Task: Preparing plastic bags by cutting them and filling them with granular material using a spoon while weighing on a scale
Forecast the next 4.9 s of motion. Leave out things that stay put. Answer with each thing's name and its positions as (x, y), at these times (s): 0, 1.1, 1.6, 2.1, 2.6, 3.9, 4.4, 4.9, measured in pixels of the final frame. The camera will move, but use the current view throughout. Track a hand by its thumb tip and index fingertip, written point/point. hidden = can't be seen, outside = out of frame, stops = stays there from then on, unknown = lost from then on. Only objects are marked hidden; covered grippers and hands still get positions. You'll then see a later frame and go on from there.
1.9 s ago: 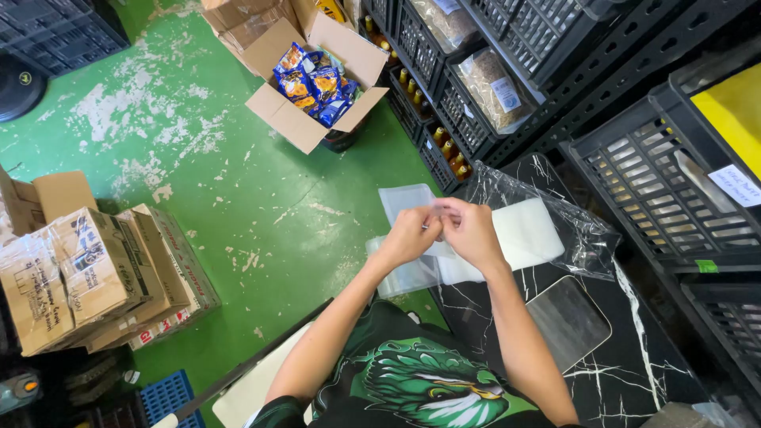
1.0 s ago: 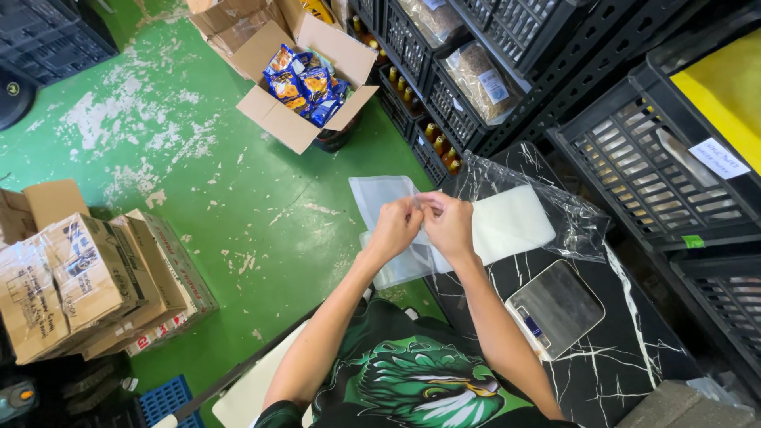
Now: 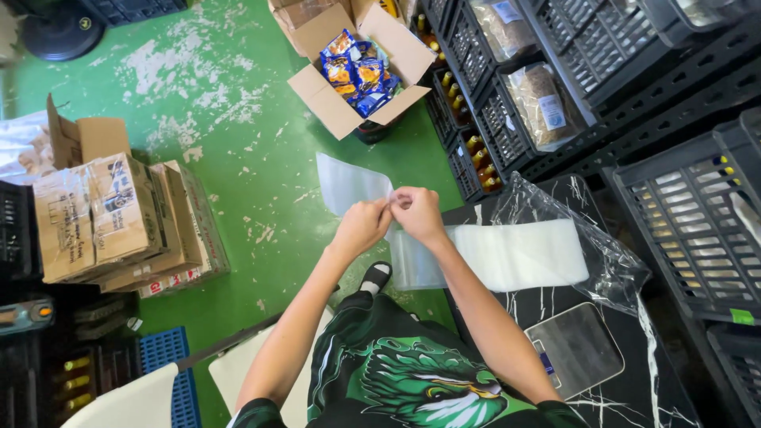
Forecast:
empty clear plastic bag: (352, 185) (360, 184) (359, 196) (365, 198) (402, 214) (427, 252) (416, 246) (392, 227)
left hand: (391, 210)/(386, 216) (388, 233)/(382, 232) (398, 237)/(399, 240) (400, 247)/(400, 248) (361, 189)/(355, 165) (379, 209)/(381, 215) (361, 208)/(364, 217) (334, 193)/(339, 202)
right hand: (394, 204)/(389, 201) (403, 224)/(397, 218) (388, 204)/(379, 182) (387, 183)/(373, 170) (395, 188)/(365, 182) (375, 231)/(373, 219) (364, 235)/(374, 212) (392, 244)/(378, 228)

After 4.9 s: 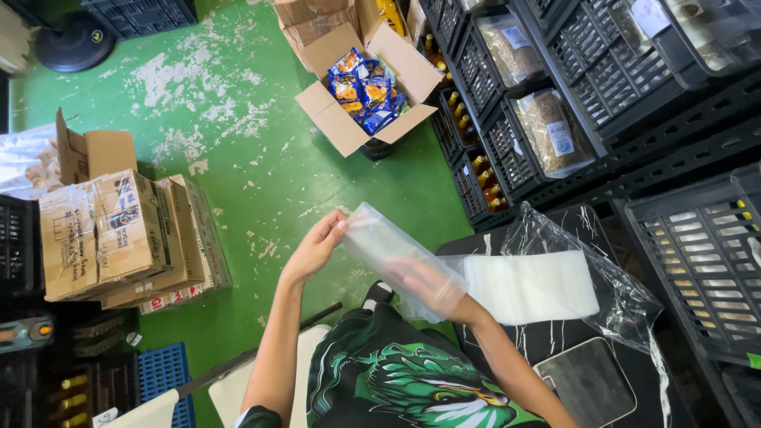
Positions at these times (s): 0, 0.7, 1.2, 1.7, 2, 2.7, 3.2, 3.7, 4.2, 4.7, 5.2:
empty clear plastic bag: (402, 258) (408, 252) (400, 230) (380, 246) (373, 243) (412, 235) (416, 233) (490, 245) (565, 305) (593, 329) (676, 384)
left hand: (343, 222)/(348, 230) (352, 215)/(357, 224) (417, 285)/(437, 236) (418, 290)/(442, 226) (418, 270)/(436, 229) (346, 213)/(351, 217) (345, 212)/(349, 222) (409, 204)/(411, 200) (478, 278)/(480, 276) (428, 260)/(431, 258) (409, 266)/(408, 265)
right hand: (402, 277)/(387, 259) (431, 291)/(410, 272) (417, 262)/(424, 248) (411, 268)/(418, 251) (407, 264)/(415, 245) (440, 270)/(447, 237) (451, 264)/(457, 241) (530, 271)/(538, 242) (616, 271)/(591, 275) (629, 316)/(631, 313) outside/(736, 418)

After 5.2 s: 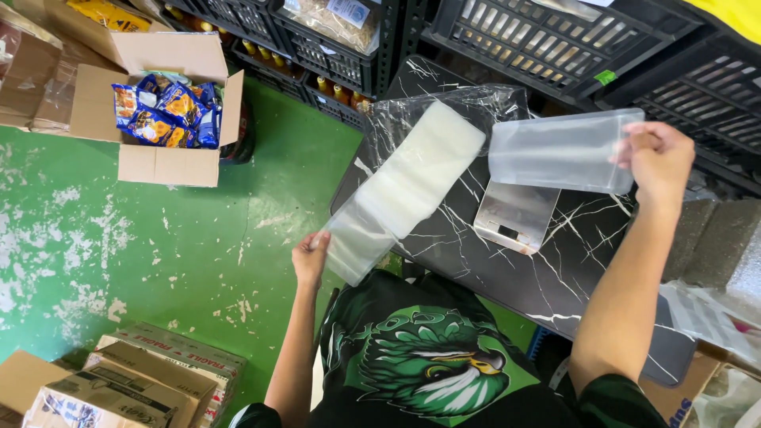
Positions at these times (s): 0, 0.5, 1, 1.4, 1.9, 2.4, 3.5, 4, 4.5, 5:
empty clear plastic bag: (564, 151) (576, 160) (543, 240) (543, 229) (495, 189) (496, 181) stops
clear pack of gray-brown seeds: (686, 238) (686, 238) (686, 238) (686, 238) (686, 238) (673, 255) (454, 255) (448, 256) (453, 258) (451, 246)
left hand: (329, 236)/(328, 235) (324, 210)/(309, 199) (554, 282)/(603, 231) (536, 269)/(523, 185) (525, 166)/(498, 112) (712, 263)/(683, 249) (455, 290)/(418, 250) (443, 279)/(433, 273) (432, 256)/(432, 259) (443, 269)/(409, 236)
right hand: (638, 136)/(625, 129) (641, 148)/(636, 145) (585, 241)/(578, 229) outside (745, 241)/outside (686, 279)/(760, 256) (468, 263)/(471, 229) (472, 245)/(470, 247) (473, 245)/(470, 247) (481, 224)/(479, 226)

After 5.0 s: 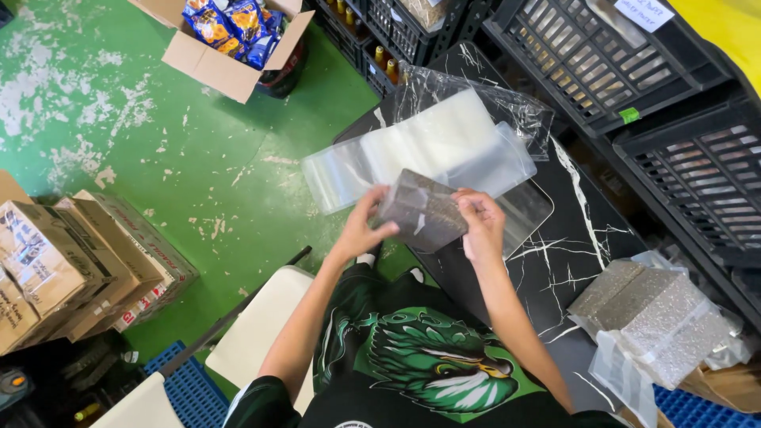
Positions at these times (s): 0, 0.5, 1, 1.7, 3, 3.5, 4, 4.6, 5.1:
clear pack of gray-brown seeds: (424, 212) (433, 220) (409, 261) (412, 241) (424, 230) (426, 227) (394, 245) (355, 271) (361, 273)
left hand: (408, 226)/(391, 185) (391, 237)/(384, 198) (431, 212)/(439, 201) (415, 212)/(432, 213) (429, 197)/(434, 194) (431, 210)/(428, 210) (395, 217)/(396, 212) (343, 246)/(343, 248) (341, 246)/(341, 252)
right hand: (459, 200)/(457, 202) (478, 222)/(478, 224) (439, 225)/(436, 204) (439, 204)/(439, 205) (445, 196)/(442, 192) (447, 193)/(448, 190) (396, 202)/(397, 208) (342, 234)/(345, 240) (343, 250)/(351, 257)

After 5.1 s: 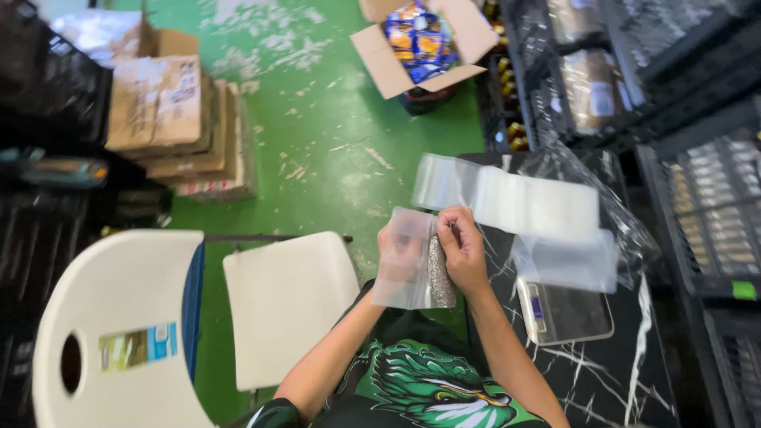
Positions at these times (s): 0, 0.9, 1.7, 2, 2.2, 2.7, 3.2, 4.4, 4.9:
clear pack of gray-brown seeds: (420, 262) (317, 278) (305, 277) (334, 259) (347, 256) (369, 256) (461, 258) (495, 262) (497, 261)
left hand: (422, 229)/(419, 234) (305, 251)/(297, 245) (271, 249)/(284, 255) (317, 226)/(320, 233) (335, 222)/(337, 227) (362, 217)/(366, 223) (472, 229)/(469, 232) (512, 241)/(503, 243) (515, 225)/(510, 244)
right hand: (440, 222)/(441, 233) (306, 237)/(308, 240) (289, 230)/(292, 235) (330, 213)/(333, 218) (348, 210)/(349, 213) (378, 211)/(378, 216) (493, 228)/(489, 231) (533, 242)/(529, 241) (533, 239)/(531, 238)

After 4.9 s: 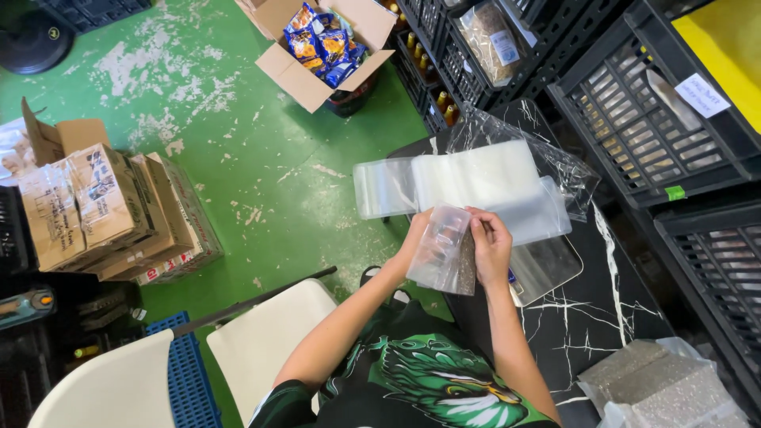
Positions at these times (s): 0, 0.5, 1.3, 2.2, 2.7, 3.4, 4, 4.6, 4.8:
clear pack of gray-brown seeds: (447, 252) (447, 252) (447, 249) (447, 250) (453, 262) (516, 348) (542, 382) stops
left hand: (450, 213)/(453, 232) (457, 226)/(440, 233) (454, 226)/(451, 224) (453, 227)/(443, 232) (472, 238)/(457, 245) (544, 337)/(527, 334) (572, 373)/(546, 367) (547, 317)/(556, 314) (452, 211)/(437, 185)
right hand: (473, 218)/(471, 218) (473, 218)/(469, 217) (473, 217)/(472, 216) (470, 216)/(469, 214) (485, 234)/(485, 233) (567, 345)/(563, 344) (587, 369)/(586, 367) stops

